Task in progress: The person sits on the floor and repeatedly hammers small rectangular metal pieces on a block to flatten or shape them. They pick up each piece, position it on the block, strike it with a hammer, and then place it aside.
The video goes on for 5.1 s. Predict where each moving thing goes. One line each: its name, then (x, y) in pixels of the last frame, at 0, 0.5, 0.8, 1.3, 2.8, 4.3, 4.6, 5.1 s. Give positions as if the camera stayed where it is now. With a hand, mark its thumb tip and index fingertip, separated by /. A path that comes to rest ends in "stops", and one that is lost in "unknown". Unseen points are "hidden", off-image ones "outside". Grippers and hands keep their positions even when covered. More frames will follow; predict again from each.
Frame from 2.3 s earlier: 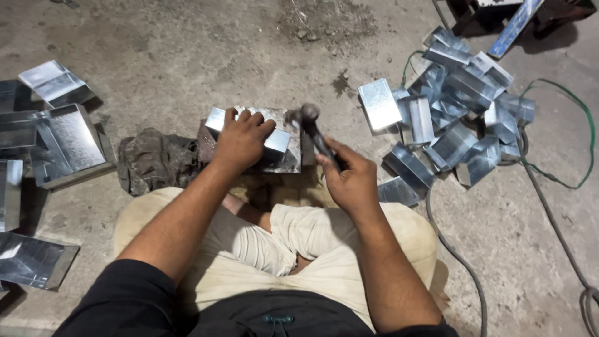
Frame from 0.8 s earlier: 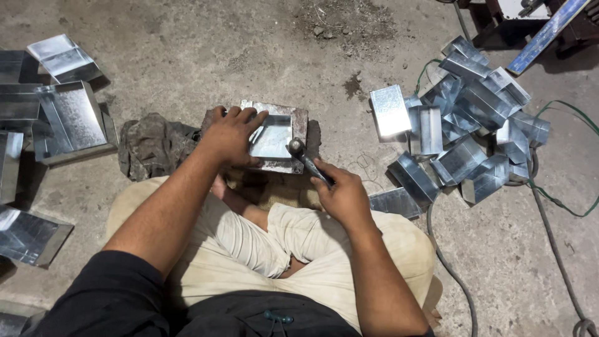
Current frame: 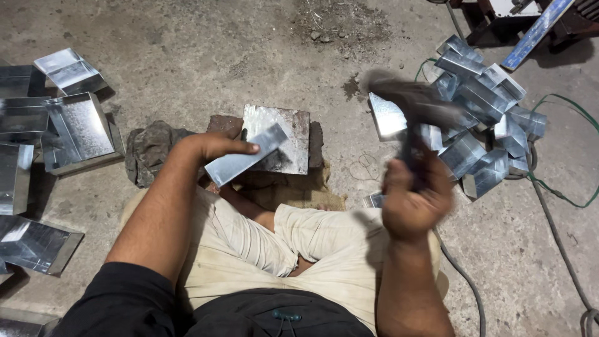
ball-peen hammer: (414, 126) (313, 132) (303, 141) (310, 142) (404, 114) (336, 146) (337, 138) (325, 149)
shiny sheet-metal tray: (246, 155) (239, 150) (240, 150) (243, 153) (246, 151) (254, 141) (246, 133) (248, 132)
left hand: (256, 153)/(241, 129) (249, 144)/(242, 128) (253, 145)/(240, 119) (254, 150)/(243, 116) (256, 141)/(245, 133) (276, 144)/(252, 116) (238, 161)/(245, 113) (251, 132)/(214, 99)
right hand: (396, 162)/(413, 147) (318, 157)/(324, 140) (311, 159)/(316, 143) (313, 165)/(318, 148) (390, 156)/(402, 142) (336, 166)/(344, 150) (336, 160)/(345, 144) (325, 168)/(333, 154)

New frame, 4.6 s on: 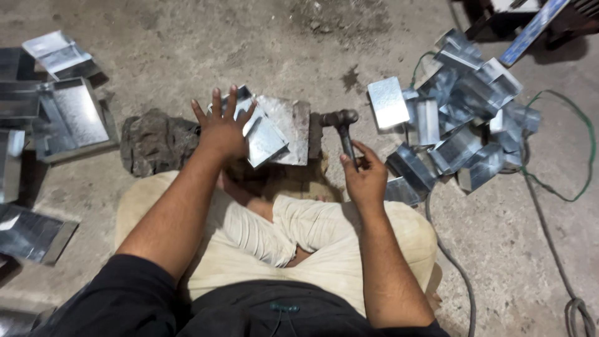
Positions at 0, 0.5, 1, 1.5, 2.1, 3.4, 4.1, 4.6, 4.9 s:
ball-peen hammer: (344, 135) (332, 145) (328, 148) (275, 148) (336, 143) (386, 132) (349, 140) (333, 146) (335, 147)
shiny sheet-metal tray: (253, 127) (255, 126) (256, 123) (260, 116) (262, 121) (263, 142) (253, 144) (251, 135) (251, 130)
left hand: (244, 155)/(253, 107) (258, 126)/(222, 92) (243, 128)/(217, 107) (246, 120)/(224, 97) (238, 143)/(273, 105) (272, 151)/(260, 107) (269, 155)/(251, 106) (279, 134)/(257, 105) (249, 141)/(253, 109)
right hand: (344, 157)/(353, 141) (332, 164)/(339, 151) (327, 168)/(335, 151) (284, 169)/(285, 151) (336, 168)/(343, 151) (376, 166)/(400, 137) (346, 163)/(356, 145) (331, 166)/(339, 151) (332, 167)/(341, 152)

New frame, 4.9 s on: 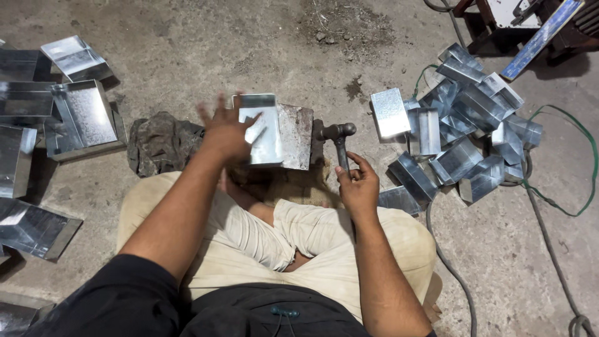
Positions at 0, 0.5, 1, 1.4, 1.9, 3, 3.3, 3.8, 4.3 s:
ball-peen hammer: (341, 147) (336, 154) (328, 149) (325, 153) hidden (314, 159) (317, 157) (315, 156) (308, 152)
shiny sheet-metal tray: (256, 130) (267, 133) (262, 136) (260, 137) (442, 179) hidden hidden hidden hidden
shiny sheet-metal tray: (78, 315) (78, 315) (78, 315) (78, 315) (78, 315) (78, 315) (80, 332) (63, 261) (120, 173)
left hand: (255, 141)/(259, 109) (270, 163)/(273, 109) (268, 165)/(270, 112) (266, 166)/(264, 112) (417, 150)/(480, 139) (83, 265)/(54, 254) outside/(93, 280) (116, 244)/(62, 211) (127, 171)/(95, 159)
right hand: (337, 168)/(346, 152) (333, 174)/(341, 160) (328, 172)/(335, 156) (322, 172)/(327, 162) (299, 170)/(306, 154) (320, 176)/(331, 159) (323, 175)/(335, 159) (320, 179)/(332, 160) (318, 176)/(329, 158)

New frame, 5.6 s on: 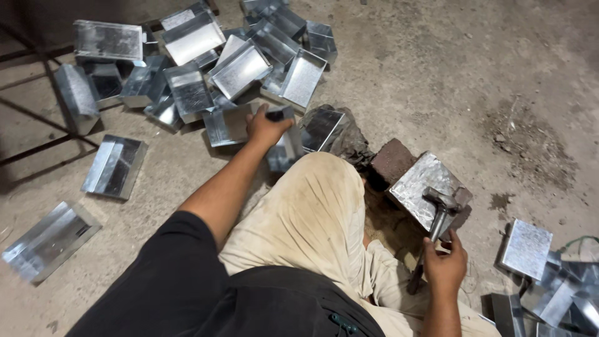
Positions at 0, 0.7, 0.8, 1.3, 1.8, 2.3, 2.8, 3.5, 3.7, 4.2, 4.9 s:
ball-peen hammer: (439, 222) (426, 217) (426, 217) (426, 217) (426, 217) (426, 217) (426, 217) (426, 220) (470, 238) (500, 233) (504, 214)
shiny sheet-metal tray: (230, 124) (275, 116) (268, 106) stops
shiny sheet-metal tray: (283, 139) (319, 95) stops
shiny sheet-metal tray: (114, 167) (114, 167) (114, 167) (44, 174) (166, 135) (277, 78) (311, 95) (416, 162) (422, 169) (407, 165) (415, 163)
shiny sheet-metal tray: (51, 242) (51, 242) (51, 242) (25, 244) (197, 203) (278, 152) (295, 127) stops
left hand: (292, 123)/(264, 102) (255, 126)/(245, 116) (180, 151)/(163, 142) (130, 196)/(87, 182) (203, 161)/(203, 172) (296, 110)/(292, 114) (286, 114)/(283, 106) (364, 151)/(370, 147) (361, 157)/(364, 151) (376, 186)/(413, 150) (384, 187)/(419, 149)
right hand: (426, 240)/(450, 232) (289, 148)/(290, 123) (280, 149)/(282, 123) (274, 146)/(275, 121) (275, 144)/(277, 126) (285, 142)/(286, 125) (350, 161)/(354, 151) (404, 236)/(413, 228) (436, 257)/(454, 250) (443, 244)/(477, 235) (449, 237)/(470, 223)

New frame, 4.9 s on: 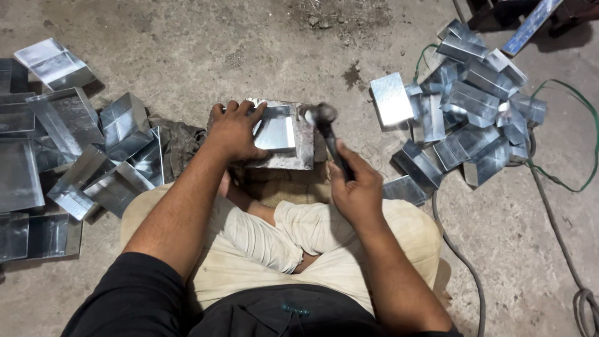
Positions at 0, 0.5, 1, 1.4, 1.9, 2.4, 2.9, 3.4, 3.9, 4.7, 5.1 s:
ball-peen hammer: (329, 136) (332, 135) (385, 130) (344, 125) (418, 112) (323, 131) (339, 138) (315, 151) (334, 149) (304, 69) (278, 97)
shiny sheet-metal tray: (259, 128) (255, 133) (242, 148) (259, 135) (276, 110) (276, 111) (273, 112) (258, 132) (265, 138) (297, 135) (295, 131)
left hand: (264, 160)/(263, 105) (262, 161)/(254, 107) (254, 138)/(243, 131) (265, 143)/(240, 90) (280, 145)/(253, 88) (282, 145)/(252, 88) (269, 150)/(253, 86) (262, 165)/(263, 106) (252, 125)/(253, 117) (276, 140)/(270, 114) (281, 142)/(272, 116)
right hand: (333, 166)/(337, 142) (330, 166)/(340, 139) (359, 149)/(379, 143) (344, 158)/(357, 128) (361, 141)/(374, 115) (335, 158)/(332, 135) (341, 165)/(348, 142) (320, 172)/(321, 151) (337, 172)/(341, 149) (325, 111)/(326, 83) (306, 127)/(301, 99)

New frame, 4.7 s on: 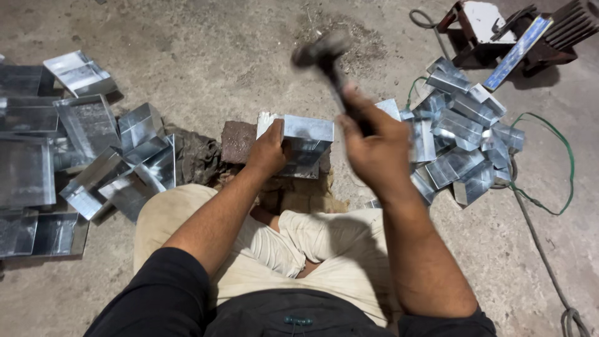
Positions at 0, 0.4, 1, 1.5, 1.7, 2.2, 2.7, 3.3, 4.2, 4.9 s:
ball-peen hammer: (335, 80) (306, 103) (318, 82) (314, 111) (343, 119) (339, 137) (338, 147) (346, 143) (412, 135) (514, 125)
shiny sheet-metal tray: (305, 143) (304, 140) (306, 139) (304, 146) (308, 137) (266, 131) (265, 146) (266, 147) (266, 136) (297, 140)
left hand: (285, 147)/(281, 123) (290, 149)/(283, 124) (289, 143)/(282, 118) (286, 146)/(282, 122) (283, 139)/(290, 119) (274, 131)/(283, 125) (265, 129)/(274, 120) (265, 164)/(274, 123) (268, 132)/(274, 127) (272, 147)/(271, 124)
right hand: (342, 120)/(345, 94) (322, 134)/(318, 108) (328, 120)/(331, 96) (325, 135)/(329, 112) (346, 150)/(355, 125) (339, 159)/(345, 142) (338, 164)/(345, 146) (342, 163)/(351, 150) (389, 165)/(401, 161) (444, 133)/(468, 116)

